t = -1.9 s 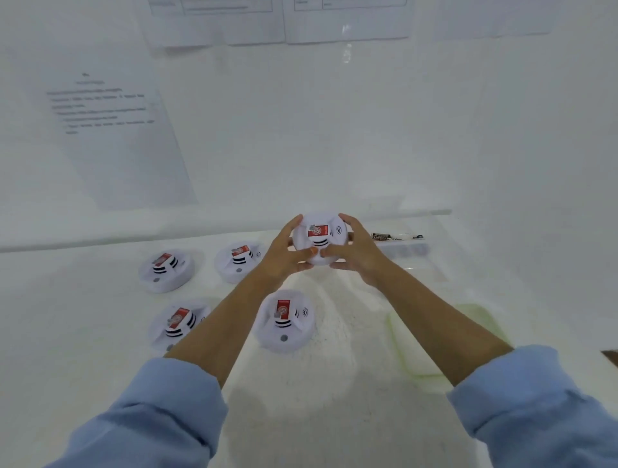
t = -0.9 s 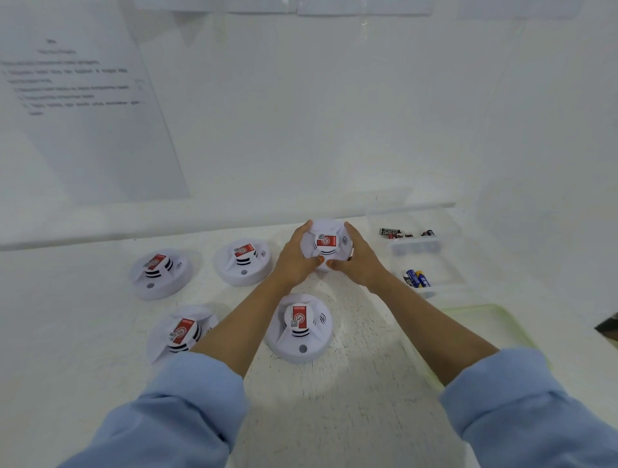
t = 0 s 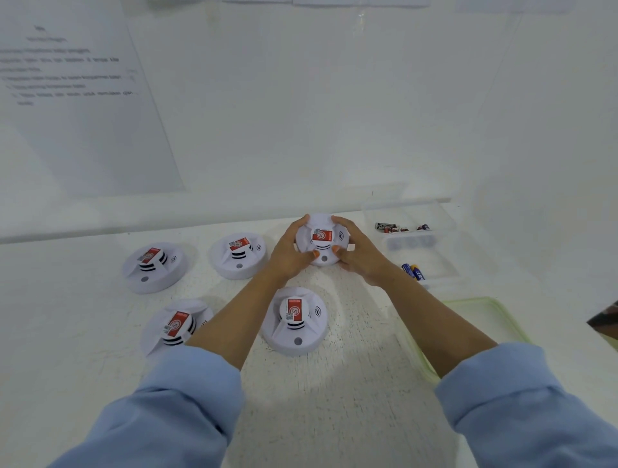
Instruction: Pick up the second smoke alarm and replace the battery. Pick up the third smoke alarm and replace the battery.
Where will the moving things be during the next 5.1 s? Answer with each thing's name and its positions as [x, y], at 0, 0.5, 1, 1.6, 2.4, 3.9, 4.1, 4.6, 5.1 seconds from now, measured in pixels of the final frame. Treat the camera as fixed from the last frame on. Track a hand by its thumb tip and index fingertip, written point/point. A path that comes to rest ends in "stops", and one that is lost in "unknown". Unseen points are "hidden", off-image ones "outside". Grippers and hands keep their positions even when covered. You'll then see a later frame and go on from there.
white round smoke alarm: [238, 254] [238, 254] [238, 254] [238, 254] [238, 254] [238, 254] [238, 254] [241, 251] [252, 238]
left hand: [319, 250]/[306, 220] [320, 251]/[307, 220] [320, 251]/[307, 220] [320, 251]/[307, 220] [320, 251]/[307, 221] [324, 252]/[310, 230] [305, 235]/[295, 217] [237, 277]/[224, 232] [248, 266]/[242, 230]
right hand: [331, 246]/[331, 222] [331, 246]/[332, 222] [331, 246]/[332, 222] [332, 246]/[332, 223] [325, 244]/[332, 224] [340, 245]/[337, 227] [331, 241]/[330, 219] [239, 279]/[258, 228] [251, 264]/[267, 217]

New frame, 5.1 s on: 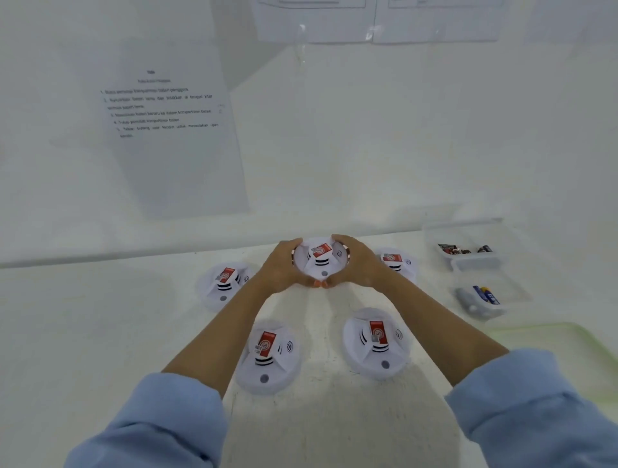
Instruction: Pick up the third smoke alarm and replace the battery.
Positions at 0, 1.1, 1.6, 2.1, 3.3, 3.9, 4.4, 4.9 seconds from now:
white round smoke alarm: [321, 259] [510, 221] [502, 232] [499, 234] [491, 235] [491, 236] [496, 235] [488, 256]
white mounting plate: hidden [510, 219] [498, 230] [495, 233] [490, 234] [487, 233] [499, 232] [544, 306]
left hand: [321, 286]/[311, 250] [537, 262]/[495, 195] [515, 275]/[487, 207] [512, 267]/[483, 208] [508, 270]/[485, 211] [510, 268]/[476, 211] [514, 270]/[487, 211] [504, 302]/[469, 234]
right hand: [323, 284]/[332, 238] [526, 223]/[500, 217] [511, 238]/[507, 213] [508, 243]/[505, 199] [506, 255]/[483, 213] [507, 256]/[484, 214] [519, 256]/[494, 214] [581, 332]/[536, 288]

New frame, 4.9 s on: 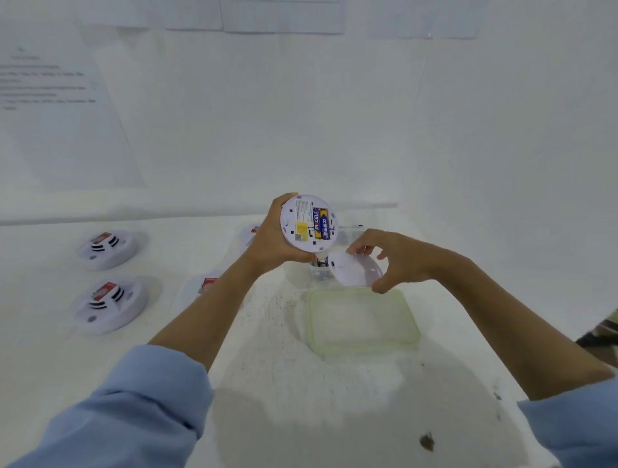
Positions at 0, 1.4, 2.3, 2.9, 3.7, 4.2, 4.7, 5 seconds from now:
white round smoke alarm: [309, 223] [328, 220] [329, 211] [329, 210] [321, 209] [329, 207] [326, 206] [313, 195]
white mounting plate: [354, 268] [357, 317] stops
blue and yellow battery: [318, 223] [339, 222] [339, 212] [340, 208] [344, 261] stops
blue and yellow battery: [325, 224] [347, 221] [348, 211] [347, 208] [336, 209] [342, 206] [344, 200] [361, 259]
left hand: [315, 262]/[300, 204] [329, 257]/[321, 203] [335, 246]/[323, 194] [334, 244]/[322, 192] [327, 242]/[312, 190] [337, 240]/[319, 189] [334, 238]/[317, 188] [322, 228]/[302, 179]
right hand: [373, 289]/[350, 253] [344, 227]/[340, 220] [339, 224]/[338, 201] [337, 223]/[333, 195] [347, 256]/[345, 242] [337, 198]/[342, 197] [339, 195]/[347, 191] [355, 253]/[359, 250]

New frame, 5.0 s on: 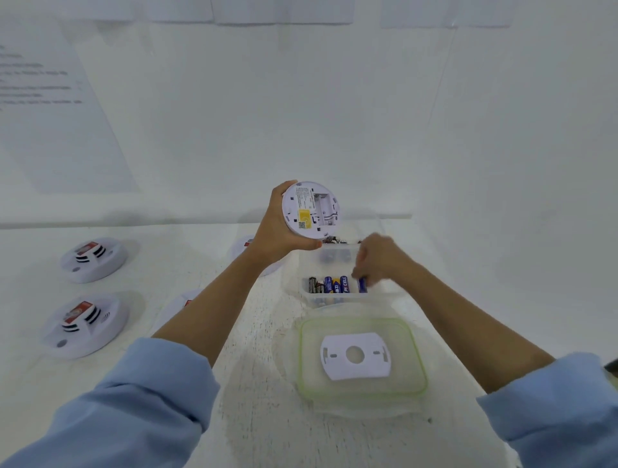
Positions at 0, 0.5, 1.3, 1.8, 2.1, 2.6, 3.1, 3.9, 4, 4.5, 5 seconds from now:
white round smoke alarm: [311, 209] [301, 205] [301, 208] [302, 208] [313, 210] [322, 211] stops
red and black battery: hidden hidden hidden [341, 190] [330, 193] [334, 202] [333, 194] [330, 204] [334, 208] [342, 199] [331, 205]
left hand: [320, 247]/[300, 191] [311, 238]/[288, 188] [311, 238]/[288, 190] [312, 242]/[291, 190] [324, 245]/[303, 190] [332, 248]/[310, 190] stops
right hand: [357, 275]/[362, 270] [324, 241]/[331, 235] [321, 244]/[318, 238] [340, 196]/[337, 181] [327, 199]/[332, 182] [337, 203]/[340, 192] [332, 192]/[332, 173] [330, 218]/[328, 209] [335, 217]/[328, 205] [340, 201]/[335, 188] [330, 217]/[332, 210]

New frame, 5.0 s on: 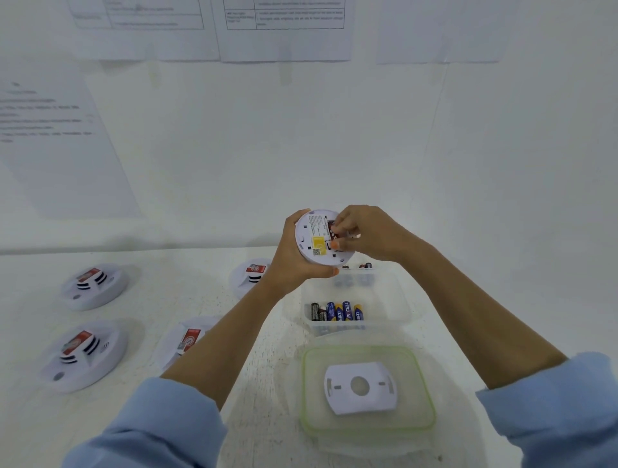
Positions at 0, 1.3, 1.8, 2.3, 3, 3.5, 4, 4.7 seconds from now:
white round smoke alarm: [324, 237] [317, 230] [316, 232] [323, 228] [304, 291] [302, 318] [298, 271] [299, 256]
white mounting plate: [360, 387] [360, 387] [360, 387] [360, 387] [360, 387] [356, 388] [359, 352] [362, 311]
red and black battery: [332, 231] [324, 230] [324, 232] [333, 227] [316, 291] [314, 318] [309, 271] [308, 256]
black and red battery: hidden hidden [337, 214] [341, 226] [325, 291] [323, 317] [318, 271] [316, 256]
left hand: [334, 274]/[313, 218] [326, 265]/[305, 213] [324, 270]/[304, 216] [336, 269]/[313, 209] [312, 342]/[294, 262] [310, 374]/[292, 288] [308, 318]/[288, 247] [305, 298]/[290, 233]
right hand: [332, 243]/[334, 236] [342, 266]/[344, 262] [338, 205]/[340, 199] [339, 219]/[333, 211] [360, 349]/[353, 324] [360, 415]/[347, 358] [345, 340]/[336, 329] [340, 312]/[355, 302]

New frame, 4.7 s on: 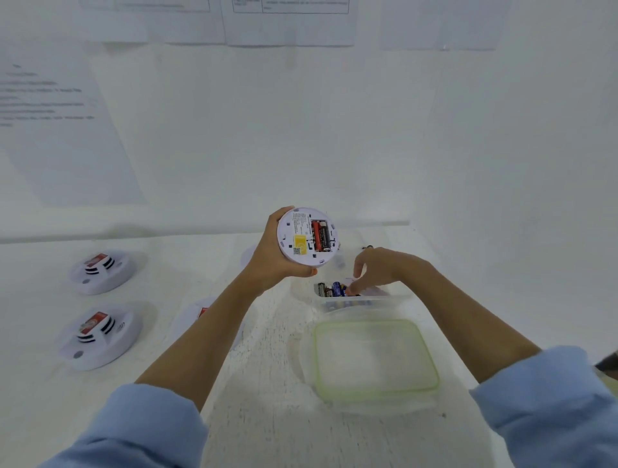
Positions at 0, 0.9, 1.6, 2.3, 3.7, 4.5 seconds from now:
white round smoke alarm: [308, 236] [312, 235] [331, 232] [333, 230] [336, 233] [337, 233]
white mounting plate: [367, 289] [370, 232] [336, 227] [338, 227] [341, 229] [341, 224]
left hand: [315, 276]/[299, 215] [320, 272]/[304, 212] [341, 268]/[324, 210] [343, 265]/[326, 210] [341, 268]/[329, 211] [347, 268]/[330, 212]
right hand: [347, 289]/[359, 281] [369, 255]/[357, 224] [334, 249]/[318, 221] [339, 248]/[324, 215] [344, 250]/[335, 228] [344, 247]/[342, 232]

